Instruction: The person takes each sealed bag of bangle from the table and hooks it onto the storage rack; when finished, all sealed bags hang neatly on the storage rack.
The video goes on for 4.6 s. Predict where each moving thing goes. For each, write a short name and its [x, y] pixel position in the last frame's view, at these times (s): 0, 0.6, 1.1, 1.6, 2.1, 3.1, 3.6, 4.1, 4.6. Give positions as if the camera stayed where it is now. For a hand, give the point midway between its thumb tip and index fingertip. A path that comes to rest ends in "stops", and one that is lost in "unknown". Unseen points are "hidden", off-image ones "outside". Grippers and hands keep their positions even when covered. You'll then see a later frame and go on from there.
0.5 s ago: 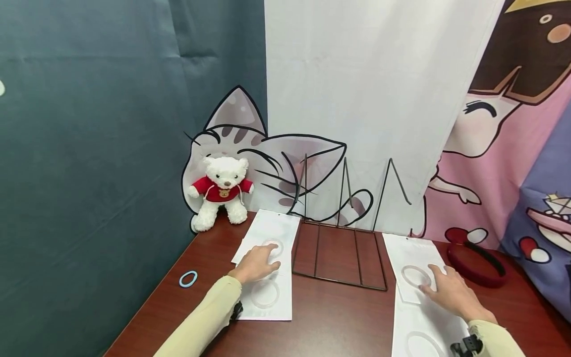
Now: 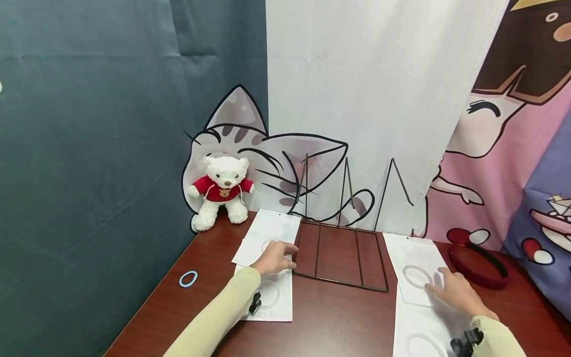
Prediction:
clear sealed bag with bangle: [421, 270] [422, 272] [428, 273] [431, 281] [431, 282] [417, 248] [402, 217] [397, 204] [396, 203]
right hand: [437, 281] [441, 279] [439, 276] [444, 287] [452, 294] [432, 261] [414, 228] [408, 213] [409, 214]

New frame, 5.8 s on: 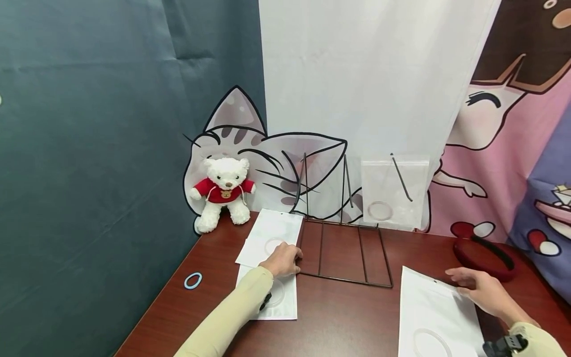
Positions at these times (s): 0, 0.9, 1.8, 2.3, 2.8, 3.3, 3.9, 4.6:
clear sealed bag with bangle: [439, 322] [435, 319] [421, 304] [415, 294] [409, 269] [405, 259] [409, 248] [408, 243]
right hand: [453, 283] [453, 286] [446, 260] [443, 251] [442, 238] [441, 225] [446, 216] [443, 210]

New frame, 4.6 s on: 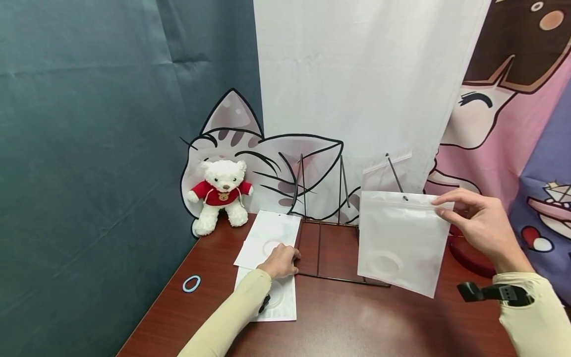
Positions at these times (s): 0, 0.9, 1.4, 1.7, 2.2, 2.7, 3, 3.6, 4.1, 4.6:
clear sealed bag with bangle: [404, 241] [394, 211] [387, 203] [391, 203] stops
left hand: [298, 266] [298, 267] [298, 266] [298, 266] [298, 266] [298, 266] [298, 266] [298, 266] [293, 255] [261, 236]
right hand: [438, 208] [423, 182] [419, 179] [419, 185] [417, 223] [410, 258] [395, 268] [378, 273] stops

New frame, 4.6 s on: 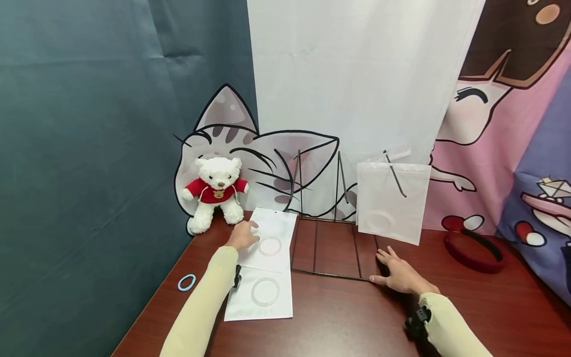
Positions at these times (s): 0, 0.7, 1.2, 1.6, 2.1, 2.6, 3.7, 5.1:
clear sealed bag with bangle: [267, 239] [268, 238] [265, 237] [264, 238] [276, 246] [303, 240] [336, 239] [337, 217]
left hand: [257, 234] [252, 235] [250, 226] [257, 223] [267, 228] [289, 232] [321, 226] [324, 207]

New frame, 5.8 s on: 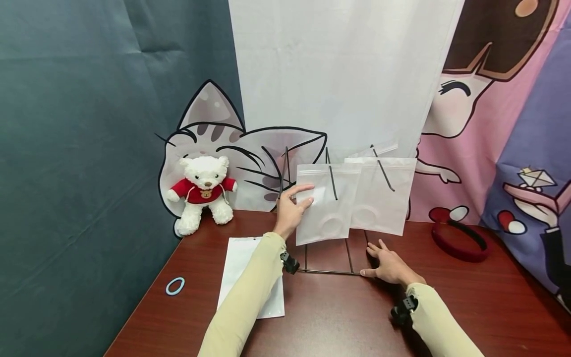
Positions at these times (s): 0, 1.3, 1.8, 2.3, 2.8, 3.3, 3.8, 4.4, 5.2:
clear sealed bag with bangle: [243, 268] [243, 268] [243, 268] [252, 276] [251, 273] [251, 267] [255, 261] [267, 237] [280, 230]
left hand: [314, 193] [260, 226] [235, 246] [234, 246] [233, 241] [231, 232] [235, 224] [242, 216] [256, 205]

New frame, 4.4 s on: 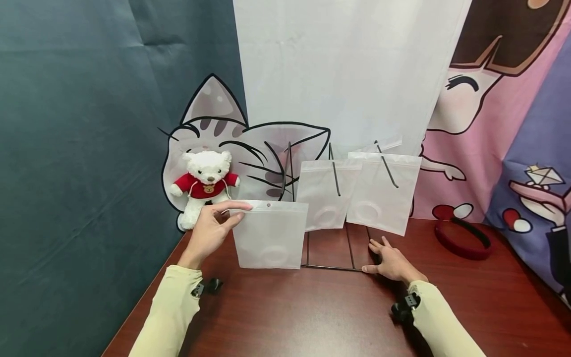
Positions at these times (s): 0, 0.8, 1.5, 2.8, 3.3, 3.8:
clear sealed bag with bangle: [269, 234] [283, 227] [285, 219] [289, 191] stops
left hand: [244, 212] [259, 201] [262, 192] [270, 167] [269, 167] [265, 176]

